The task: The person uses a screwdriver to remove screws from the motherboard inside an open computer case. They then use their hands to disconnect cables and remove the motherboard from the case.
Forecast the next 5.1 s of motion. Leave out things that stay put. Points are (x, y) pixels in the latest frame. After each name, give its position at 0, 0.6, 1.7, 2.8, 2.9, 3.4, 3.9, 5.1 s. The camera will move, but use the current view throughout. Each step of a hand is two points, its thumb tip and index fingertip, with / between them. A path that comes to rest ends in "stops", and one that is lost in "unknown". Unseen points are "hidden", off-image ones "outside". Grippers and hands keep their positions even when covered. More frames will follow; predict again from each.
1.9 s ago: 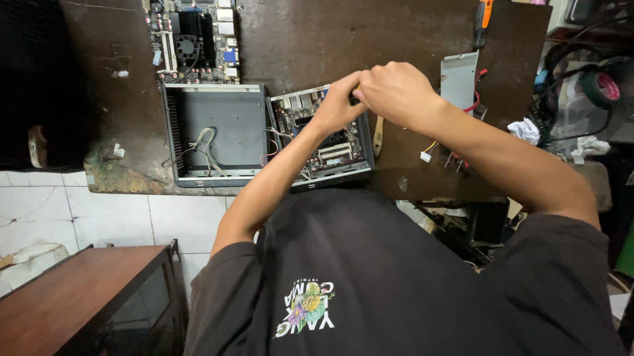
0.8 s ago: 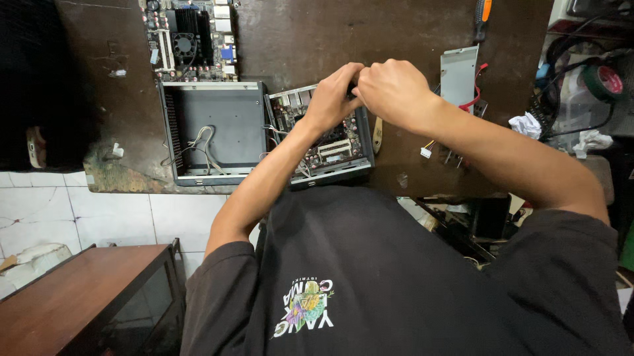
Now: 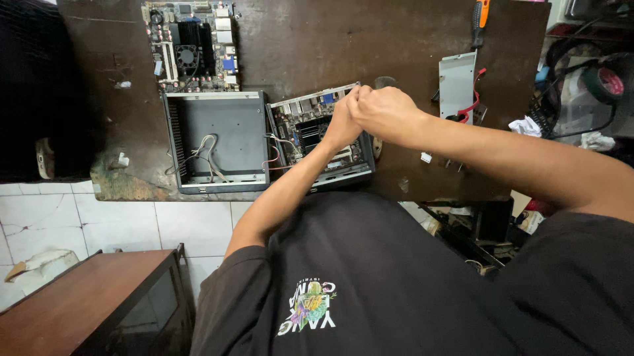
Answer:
black and yellow screwdriver: hidden hidden hidden (358, 106) (359, 111) (392, 108) (375, 126) (417, 120)
left hand: (373, 108)/(366, 106) (373, 103)/(366, 105) (369, 99)/(369, 103) (331, 157)/(328, 99) (323, 156)/(323, 104) (317, 154)/(322, 105) (316, 153)/(320, 113) (388, 145)/(396, 130)
right hand: (364, 106)/(363, 99) (361, 116)/(359, 109) (379, 97)/(363, 97) (343, 127)/(350, 107) (348, 125)/(348, 110) (370, 103)/(374, 101) (354, 125)/(364, 127) (405, 126)/(415, 120)

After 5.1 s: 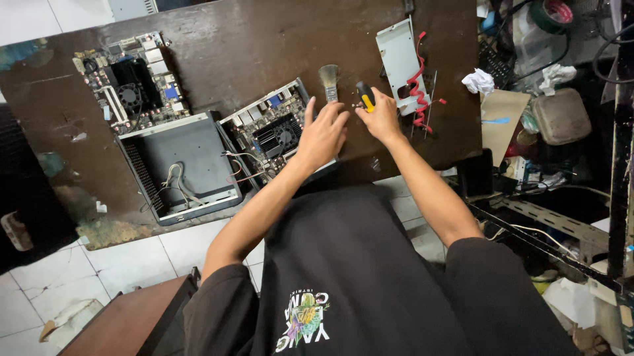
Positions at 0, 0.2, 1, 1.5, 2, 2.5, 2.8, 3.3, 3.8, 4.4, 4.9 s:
black and yellow screwdriver: (368, 100) (359, 99) (370, 103) (355, 112) (319, 130) (317, 146) (317, 143) (315, 144) stops
left hand: (344, 132)/(347, 116) (346, 123)/(347, 114) (347, 116)/(348, 103) (331, 130)/(330, 126) (303, 148)/(299, 147) (293, 142)/(277, 112) (304, 137)/(264, 96) (300, 136)/(270, 93) (295, 138)/(273, 91) (291, 159)/(294, 123) (274, 160)/(270, 107)
right hand: (358, 108)/(365, 101) (354, 106)/(361, 99) (352, 111)/(364, 108) (333, 122)/(347, 117) (307, 145)/(307, 137) (324, 152)/(315, 140) (325, 151)/(319, 141) (329, 148)/(319, 140) (328, 154)/(319, 143) stops

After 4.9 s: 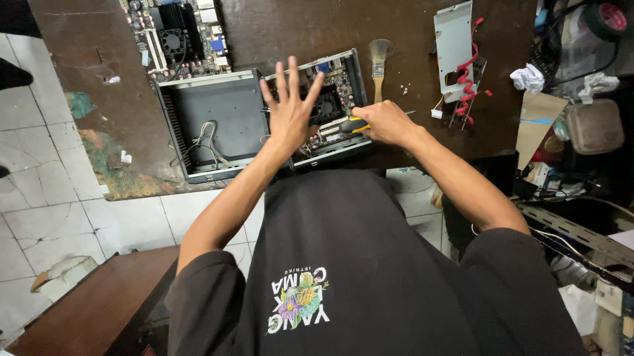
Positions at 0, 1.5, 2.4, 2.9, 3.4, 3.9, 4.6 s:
black and yellow screwdriver: (359, 125) (351, 137) (348, 137) (360, 102) (371, 117) (373, 121) (374, 122)
left hand: (313, 130)/(322, 72) (310, 127)/(289, 66) stops
right hand: (366, 132)/(365, 120) (360, 127)/(352, 128) (357, 129)/(348, 130) (347, 110)/(352, 103) (357, 127)/(364, 121) stops

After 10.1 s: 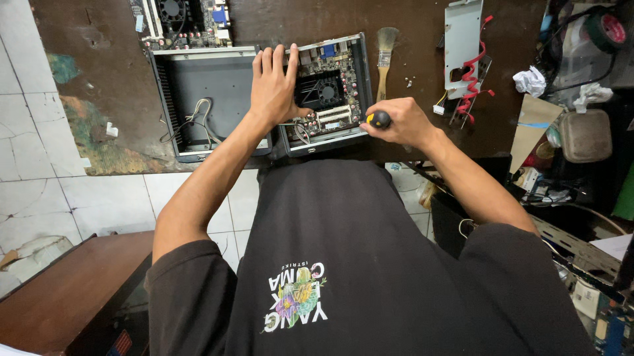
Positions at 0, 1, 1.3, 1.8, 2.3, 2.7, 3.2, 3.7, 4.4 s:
black and yellow screwdriver: (376, 120) (382, 128) (382, 128) (385, 124) (389, 126) (386, 130) (373, 121) (370, 120) (373, 127)
left hand: (311, 112)/(293, 45) (309, 113)/(293, 46) (306, 114)/(292, 46) (315, 116)/(296, 45) (344, 107)/(343, 103) (339, 111)/(338, 105) (337, 113)/(337, 107) (312, 121)/(335, 106) (313, 117)/(334, 103)
right hand: (362, 128)/(369, 116) (368, 134)/(374, 123) (368, 134)/(374, 122) (367, 130)/(379, 106) (373, 130)/(388, 119) (369, 132)/(388, 115) (376, 128)/(370, 109) (369, 128)/(374, 112) (371, 145)/(381, 129)

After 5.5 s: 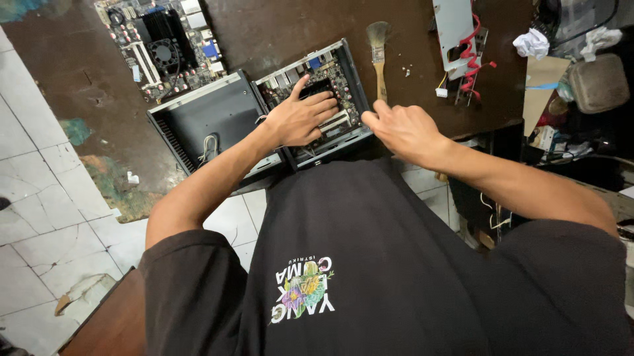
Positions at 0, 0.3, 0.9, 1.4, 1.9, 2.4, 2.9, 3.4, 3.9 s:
black and yellow screwdriver: (371, 123) (372, 124) (374, 126) (373, 126) (372, 127) (382, 129) (384, 131) (384, 133) (393, 122)
left hand: (318, 129)/(336, 110) (317, 130)/(337, 110) (316, 128)/(337, 109) (316, 128)/(337, 109) (316, 127)/(337, 109) (328, 126)/(342, 109) (351, 123)/(354, 115) (348, 128)/(353, 117) (354, 125)/(364, 109)
right hand: (378, 126)/(381, 121) (373, 134)/(377, 118) (376, 132)/(382, 119) (384, 135)/(381, 121) (386, 137)/(382, 126) (389, 139)/(387, 126) (391, 139)/(387, 125) (390, 140)/(387, 128) (399, 131)/(398, 120)

